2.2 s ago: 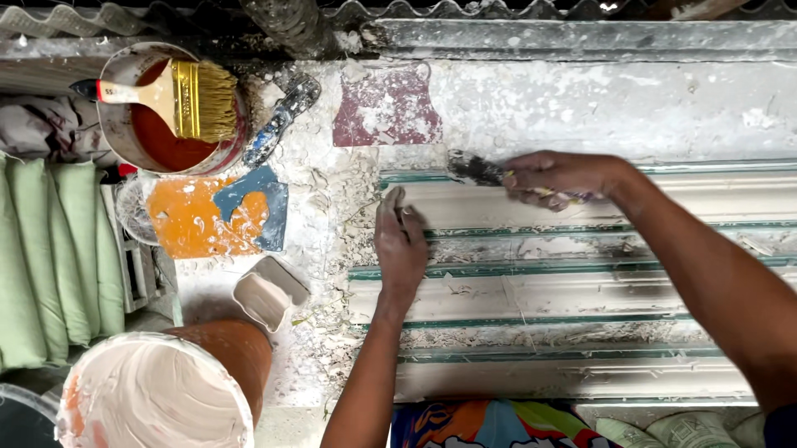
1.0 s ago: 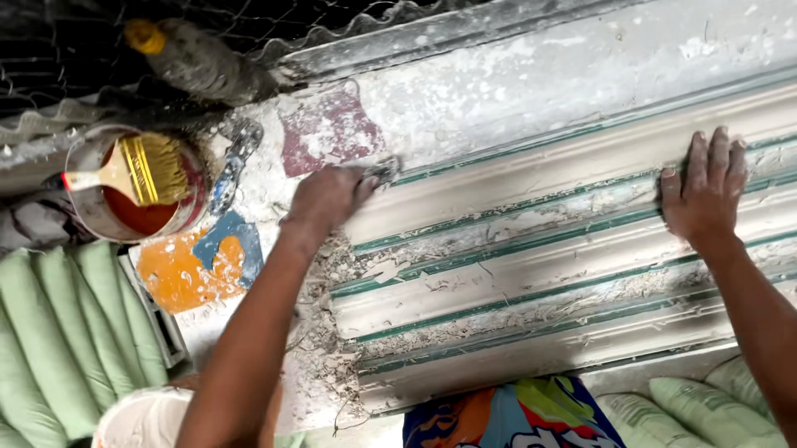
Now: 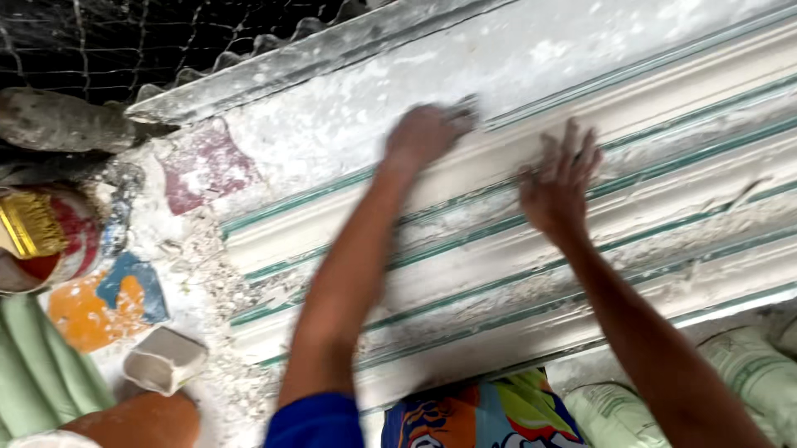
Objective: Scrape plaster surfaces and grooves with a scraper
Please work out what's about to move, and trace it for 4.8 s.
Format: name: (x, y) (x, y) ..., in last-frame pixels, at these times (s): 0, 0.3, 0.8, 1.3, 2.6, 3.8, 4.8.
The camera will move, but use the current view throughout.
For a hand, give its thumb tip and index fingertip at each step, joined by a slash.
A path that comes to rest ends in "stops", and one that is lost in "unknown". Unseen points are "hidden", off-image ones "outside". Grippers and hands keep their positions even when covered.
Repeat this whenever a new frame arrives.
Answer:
metal scraper with plaster-stained handle: (446, 121) (548, 92) (462, 112) (352, 171) (607, 72) (784, 19) outside
left hand: (461, 124)/(450, 131) (568, 96)/(550, 99) (481, 114)/(458, 126) (388, 160)/(360, 180) (634, 82)/(610, 86) outside/(784, 28) outside
right hand: (526, 169)/(547, 132) (526, 178)/(550, 145) (728, 106)/(758, 67) (729, 110)/(777, 65) (718, 118)/(775, 66) outside outside

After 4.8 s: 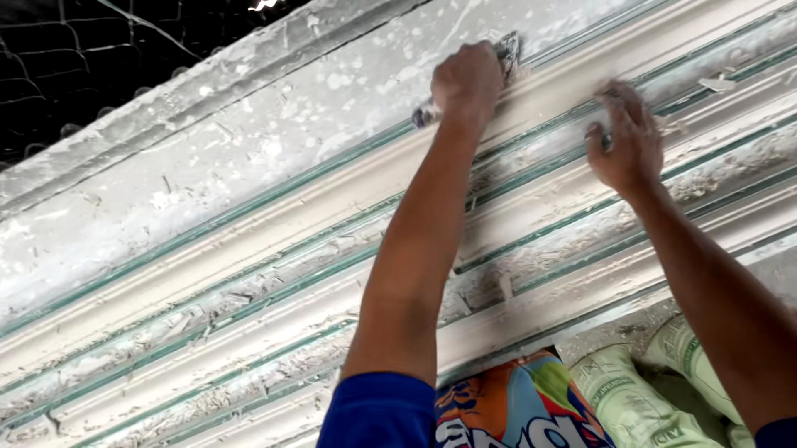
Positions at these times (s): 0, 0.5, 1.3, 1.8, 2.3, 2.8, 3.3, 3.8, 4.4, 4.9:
metal scraper with plaster-stained handle: (477, 77) (425, 103) (423, 108) (563, 47) outside (621, 24) outside outside outside outside
left hand: (486, 62)/(476, 78) (446, 91)/(425, 103) (467, 88)/(439, 102) (596, 14)/(575, 36) outside (632, 21)/(635, 8) outside outside outside outside
right hand: (596, 123)/(597, 95) (598, 114)/(603, 84) outside outside outside outside outside outside outside outside

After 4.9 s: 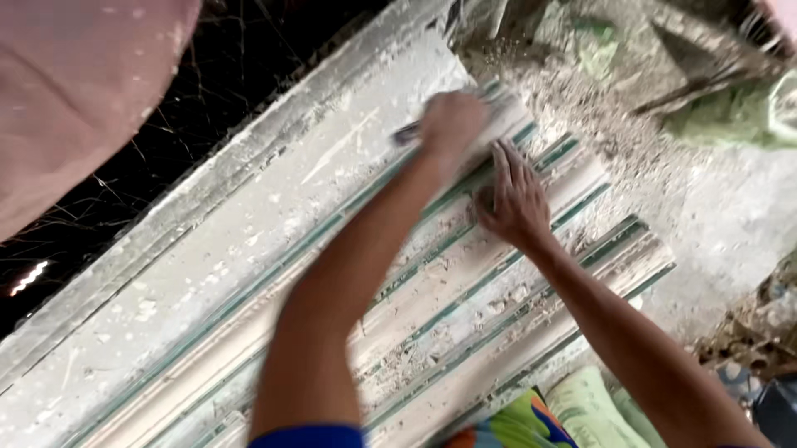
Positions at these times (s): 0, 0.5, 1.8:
metal scraper with plaster-stained handle: (451, 115) (484, 109) (319, 336)
left hand: (469, 119)/(466, 134) (494, 96)/(488, 117) (324, 333)/(330, 326)

